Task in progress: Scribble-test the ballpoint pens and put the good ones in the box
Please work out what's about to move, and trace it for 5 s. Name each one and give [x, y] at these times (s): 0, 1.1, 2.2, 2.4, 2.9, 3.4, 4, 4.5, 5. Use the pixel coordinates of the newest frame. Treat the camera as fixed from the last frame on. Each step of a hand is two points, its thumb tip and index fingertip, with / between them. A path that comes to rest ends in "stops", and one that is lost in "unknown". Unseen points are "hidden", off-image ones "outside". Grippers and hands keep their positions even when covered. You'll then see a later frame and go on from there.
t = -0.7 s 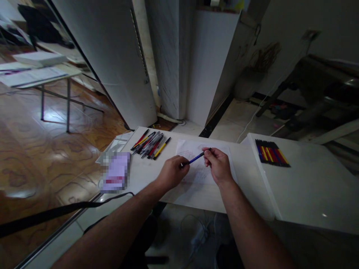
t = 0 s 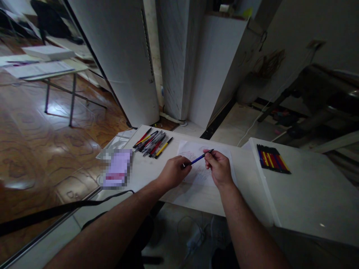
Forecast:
blue ballpoint pen: [199, 158] [216, 159] [202, 167] [197, 168] [200, 169] stops
left hand: [190, 167]/[192, 165] [179, 166]/[185, 162] [180, 168]/[185, 159] stops
right hand: [205, 154]/[204, 151] [220, 151]/[225, 146] [190, 168]/[190, 166] [189, 170]/[190, 168] stops

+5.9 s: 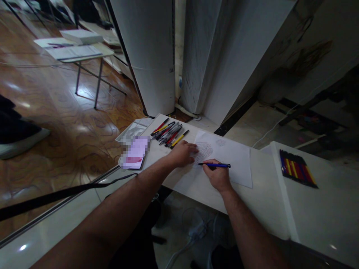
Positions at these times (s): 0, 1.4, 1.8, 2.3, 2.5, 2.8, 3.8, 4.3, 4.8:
blue ballpoint pen: [215, 165] [216, 165] [224, 163] [224, 162] [225, 162] [217, 159] [216, 155] [219, 154] [220, 153]
left hand: [194, 160]/[199, 153] [193, 161]/[197, 153] [191, 161]/[196, 153] [191, 160]/[197, 153] [196, 154]/[198, 150] [207, 157]/[206, 158] [206, 163]/[208, 161] stops
right hand: [205, 165]/[203, 164] [205, 164]/[204, 163] [211, 162]/[211, 160] [213, 160]/[212, 156] [216, 157]/[216, 151] [221, 155]/[220, 147] [220, 154]/[219, 151] [223, 153]/[223, 150] [221, 153]/[225, 153]

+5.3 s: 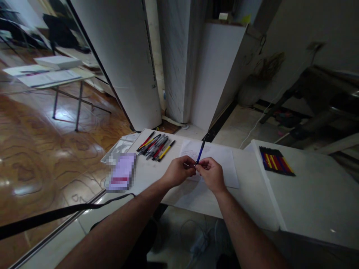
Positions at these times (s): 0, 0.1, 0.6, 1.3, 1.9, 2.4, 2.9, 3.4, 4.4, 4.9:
blue ballpoint pen: [200, 153] [200, 153] [203, 155] [233, 157] [292, 163] [295, 160] [291, 162] stops
left hand: [196, 171]/[195, 166] [196, 171]/[195, 166] [200, 172]/[198, 167] [220, 179]/[222, 172] [218, 180]/[218, 174] [219, 180]/[219, 174] [218, 180]/[218, 174] [218, 180]/[218, 174] [218, 181]/[218, 175] [201, 172]/[203, 169]
right hand: [196, 165]/[199, 164] [196, 165]/[199, 164] [200, 167]/[203, 162] [230, 170]/[231, 167] [291, 172]/[290, 169] [296, 169]/[296, 167] [294, 168]/[292, 166] [292, 167]/[291, 165] [297, 167]/[295, 166] [237, 168]/[235, 166]

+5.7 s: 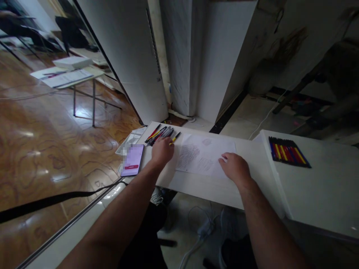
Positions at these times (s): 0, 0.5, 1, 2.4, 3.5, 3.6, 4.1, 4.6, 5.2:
yellow ballpoint pen: [174, 139] [174, 140] [174, 141] [206, 164] [201, 161] [201, 161] [202, 155] [200, 156] [204, 156]
left hand: [173, 144]/[173, 143] [171, 145]/[171, 144] [171, 147]/[171, 145] [202, 149]/[202, 149] [195, 144]/[196, 145] [196, 144]/[195, 146] [199, 149]/[198, 148] [203, 154]/[200, 156] [205, 159]/[203, 161]
right hand: [220, 159]/[221, 158] [211, 164]/[210, 159] [212, 163]/[211, 159] [202, 156]/[201, 158] [199, 162]/[200, 166] [199, 162]/[200, 165] [200, 159]/[200, 160] [203, 154]/[204, 155] [211, 148]/[212, 151]

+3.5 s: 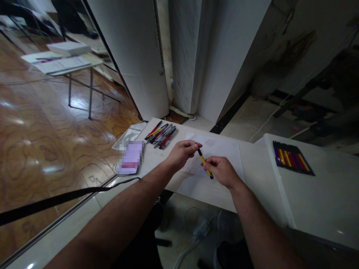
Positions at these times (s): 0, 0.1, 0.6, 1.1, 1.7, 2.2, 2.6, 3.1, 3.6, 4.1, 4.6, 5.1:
left hand: [200, 145]/[200, 147] [201, 146]/[199, 147] [204, 151]/[202, 149] [208, 156]/[203, 158] [209, 162]/[207, 163] [207, 161]/[204, 162] [205, 159]/[204, 163] [205, 165]/[203, 160] [204, 160]/[206, 163] stops
right hand: [202, 164]/[203, 168] [202, 164]/[202, 167] [203, 161]/[203, 162] [207, 156]/[207, 157] [216, 150]/[216, 153] [217, 150]/[216, 151] [218, 151]/[216, 147] [217, 150]/[218, 153] [217, 152]/[217, 150] [214, 152]/[217, 154] [213, 153]/[213, 150] [212, 155]/[213, 150]

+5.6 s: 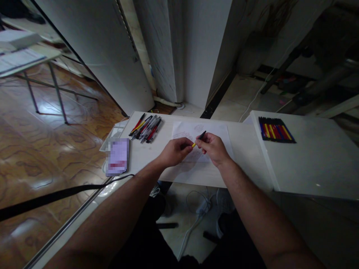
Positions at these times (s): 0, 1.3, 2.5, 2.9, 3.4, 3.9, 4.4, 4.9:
yellow ballpoint pen: [194, 145] [189, 145] [177, 145] [175, 146] [174, 148] [172, 150] stops
black pen grip section: hidden [208, 129] [213, 127] [204, 134] [200, 133] [203, 129] [193, 139] [179, 148]
thin pen ink refill: hidden [197, 138] [200, 137] [194, 145] [191, 142] [193, 139] [175, 133] [174, 137]
left hand: [193, 148]/[193, 148] [189, 147]/[190, 146] [178, 139]/[178, 138] [177, 139]/[175, 138] [188, 145]/[188, 145] [186, 147]/[188, 146] [176, 139]/[175, 140] [174, 143]/[174, 144]
right hand: [196, 140]/[198, 139] [202, 132]/[203, 131] [207, 130]/[208, 129] [198, 136]/[199, 136] [194, 135]/[195, 135] [199, 131]/[197, 131] [190, 140]/[192, 140] [185, 147]/[187, 145]

